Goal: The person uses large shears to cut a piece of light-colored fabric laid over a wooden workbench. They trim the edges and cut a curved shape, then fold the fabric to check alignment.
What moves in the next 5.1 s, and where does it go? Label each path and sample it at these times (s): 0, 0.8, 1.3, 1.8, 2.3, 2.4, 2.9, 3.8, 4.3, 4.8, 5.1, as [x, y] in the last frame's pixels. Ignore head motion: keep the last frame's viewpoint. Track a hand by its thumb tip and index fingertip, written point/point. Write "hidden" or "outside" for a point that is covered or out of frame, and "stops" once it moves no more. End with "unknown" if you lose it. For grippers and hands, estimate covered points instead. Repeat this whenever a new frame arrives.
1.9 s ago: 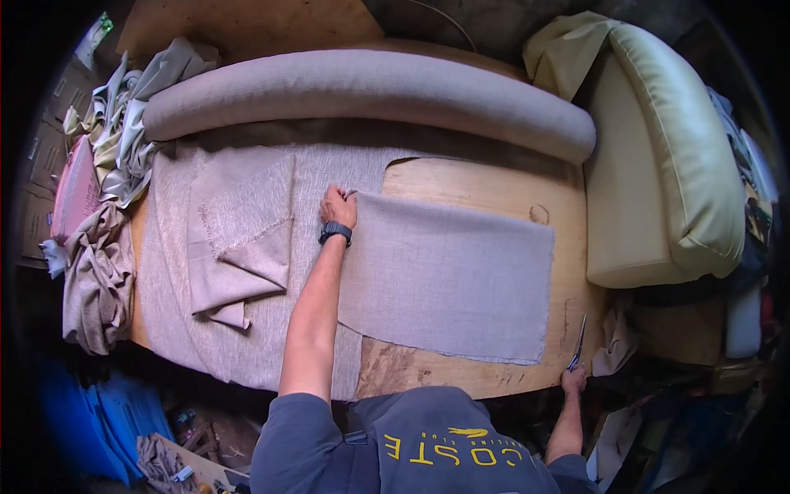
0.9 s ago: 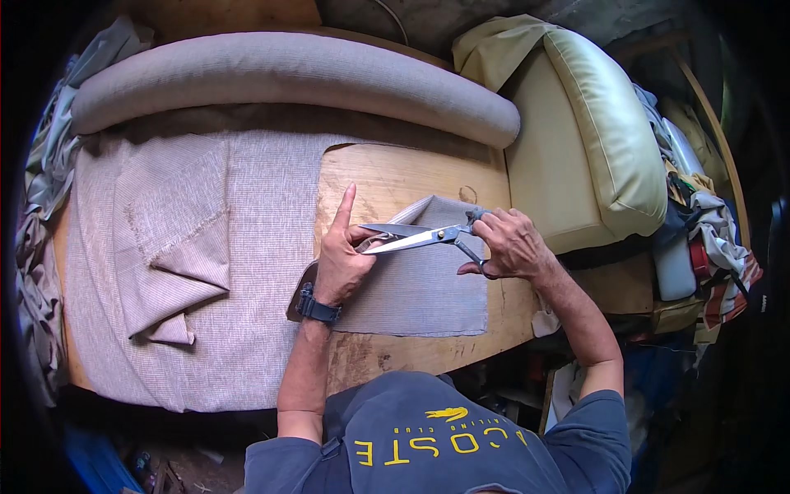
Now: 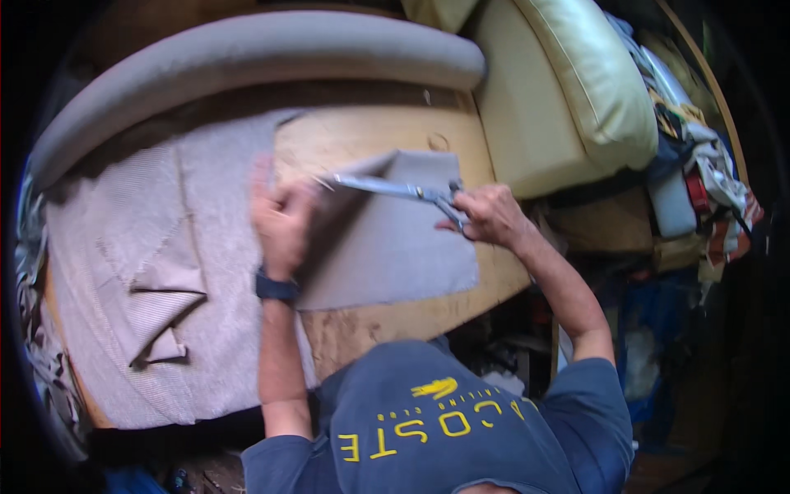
large metal shears: [413, 193] [516, 270] [506, 273] [499, 274] [496, 274] [496, 275] [493, 278] [480, 284] [465, 287] [457, 289] [446, 293]
flat light grey fabric panel: [389, 237] [378, 232] [378, 232] [393, 237] [393, 236] [392, 236] [391, 238] [389, 239] [379, 237] [372, 235] [363, 230]
left hand: [303, 190]/[261, 159] [453, 310]/[451, 303] [465, 295]/[469, 296] [462, 289]/[464, 289] [465, 288]/[467, 289] [465, 288]/[468, 289] [465, 289]/[468, 292] [469, 293]/[471, 298] [470, 297]/[471, 299] stops
right hand: [442, 230]/[466, 210] [532, 285]/[541, 270] [522, 279]/[520, 268] [516, 280]/[514, 269] [512, 279]/[509, 271] [511, 282]/[508, 273] [510, 284]/[513, 274] [497, 289]/[501, 280] [483, 291]/[488, 285] [472, 293]/[479, 286] [461, 296]/[468, 289]

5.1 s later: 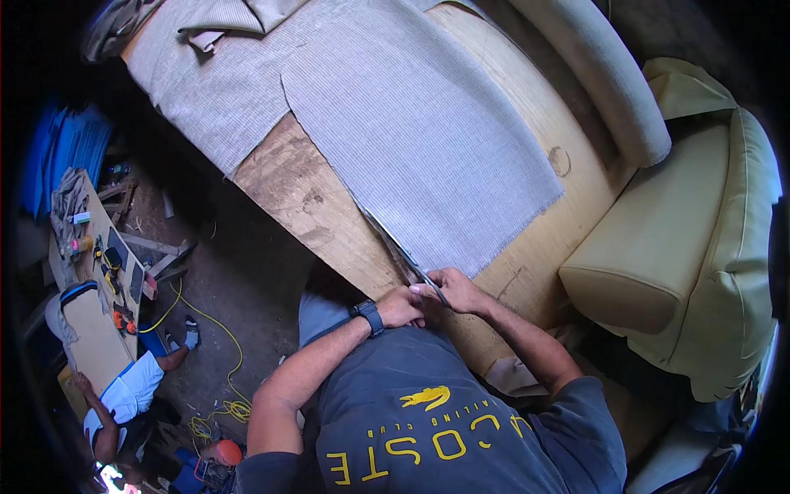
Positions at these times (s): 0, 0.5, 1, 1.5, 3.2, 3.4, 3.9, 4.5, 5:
large metal shears: [406, 257] [396, 242] [388, 235] [386, 230] [495, 307] [505, 316] stops
flat light grey fabric panel: [422, 138] [419, 131] [419, 131] [419, 131] [419, 131] [415, 133] [397, 160] [417, 166] [383, 234]
thin fabric strip: [400, 267] [395, 254] [389, 246] stops
left hand: [421, 314]/[425, 316] [428, 315]/[426, 317] [416, 313]/[415, 311] [348, 185]/[351, 193] [346, 186]/[351, 159] [297, 86]/[287, 65] [280, 88]/[275, 91] [326, 98]/[320, 112] [381, 175]/[377, 175]
right hand: [417, 290]/[431, 299] [402, 274]/[422, 284] [397, 269]/[415, 279] [401, 266]/[417, 281] [481, 334]/[504, 328] [461, 316]/[484, 302] [420, 310]/[425, 306] [386, 204]/[409, 191] [340, 269]/[342, 272]

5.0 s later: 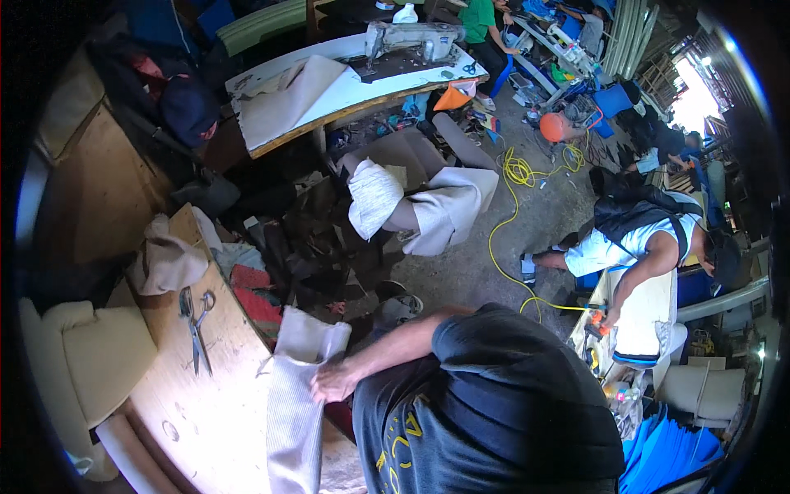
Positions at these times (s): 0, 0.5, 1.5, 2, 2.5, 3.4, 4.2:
flat light grey fabric panel: [296, 401] [352, 218] hidden hidden hidden hidden hidden
folded beige fabric piece: outside outside outside outside outside outside [164, 274]
left hand: [290, 457]/[297, 447] [285, 295]/[285, 286] [351, 372]/[343, 373] outside outside outside outside
right hand: [328, 400]/[327, 396] [435, 175]/[422, 163] [383, 218]/[376, 212] [342, 411]/[339, 412] [324, 423]/[322, 422] [308, 471]/[312, 467] [181, 303]/[181, 287]

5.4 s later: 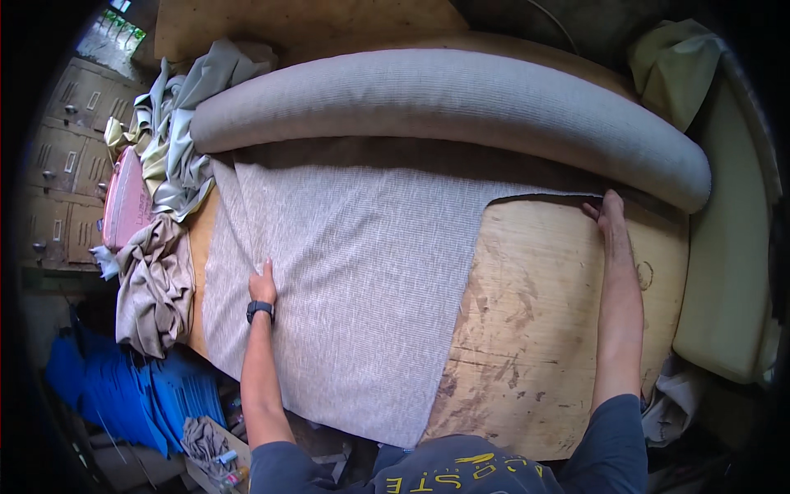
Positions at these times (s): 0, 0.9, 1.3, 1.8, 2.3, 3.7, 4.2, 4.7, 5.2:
roll of light grey fabric: [451, 96] [451, 223] [409, 254] [482, 335] [514, 361] [602, 119] [566, 89] [579, 112] [579, 112]
left hand: [265, 258]/[259, 271] [237, 412]/[241, 415] [243, 424]/[242, 426] [270, 377]/[252, 365] [333, 330]/[326, 292] [465, 229]/[458, 201] [460, 234]/[446, 204] [415, 251]/[411, 226] [295, 368]/[275, 367]
right hand: [607, 185]/[599, 186] [597, 348]/[590, 350] [569, 412]/[565, 408] [597, 431]/[615, 429] [617, 397]/[637, 384] [609, 145]/[631, 120] [571, 88]/[594, 72] [599, 233]/[613, 212] [626, 410]/[632, 405]

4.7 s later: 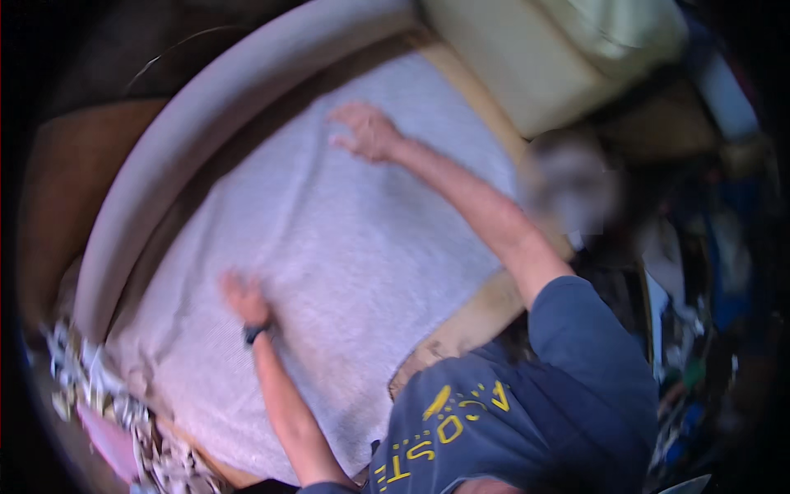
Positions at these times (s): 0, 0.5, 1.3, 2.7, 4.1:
roll of light grey fabric: [204, 117] [204, 117] [202, 137] [240, 227] [261, 115]
left hand: [259, 284]/[242, 272] [298, 431]/[289, 443] [293, 440]/[293, 441] [324, 487]/[326, 481] [151, 180]/[132, 176]
right hand: [342, 142]/[340, 116] [545, 222]/[546, 213] [494, 187]/[503, 172] [543, 212]/[543, 208] [274, 60]/[285, 34]

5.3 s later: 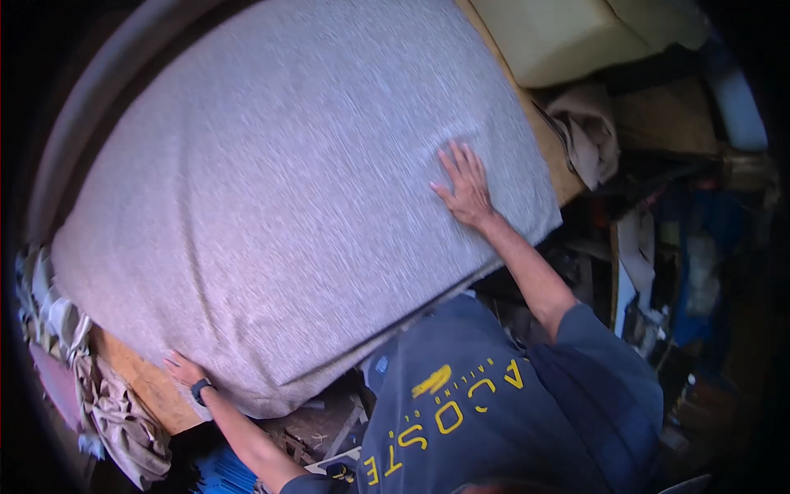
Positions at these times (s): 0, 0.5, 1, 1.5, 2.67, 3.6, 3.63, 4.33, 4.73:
folded beige fabric piece: [586, 132] [586, 132] [586, 132] [586, 132] [586, 132] [627, 133] [633, 132] [198, 297] [212, 272]
left hand: [173, 352]/[162, 358] [161, 328]/[150, 340] [234, 346]/[211, 344] [149, 188]/[136, 181] [206, 330]/[186, 331] [329, 307]/[306, 300] [337, 298]/[313, 288] [280, 337]/[273, 328] [201, 325]/[199, 330]
right hand: [435, 188]/[445, 152] [423, 234]/[438, 197] [490, 216]/[510, 192] [486, 197]/[510, 175] [497, 200]/[525, 182] [638, 130]/[634, 125] [637, 124]/[633, 119] [432, 279]/[430, 272] [429, 303]/[426, 295]

